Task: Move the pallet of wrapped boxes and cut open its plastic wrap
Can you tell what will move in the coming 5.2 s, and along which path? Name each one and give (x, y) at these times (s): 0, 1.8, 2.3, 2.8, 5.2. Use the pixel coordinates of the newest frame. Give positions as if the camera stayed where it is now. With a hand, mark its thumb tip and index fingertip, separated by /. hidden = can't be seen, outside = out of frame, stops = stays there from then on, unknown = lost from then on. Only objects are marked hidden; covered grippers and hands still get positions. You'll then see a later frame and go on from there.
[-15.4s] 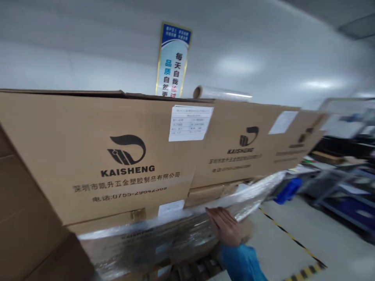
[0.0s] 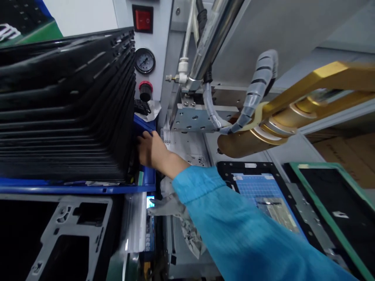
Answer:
right hand: (141, 153)/(141, 155) (148, 162)/(137, 158) (169, 162)/(162, 158) unknown

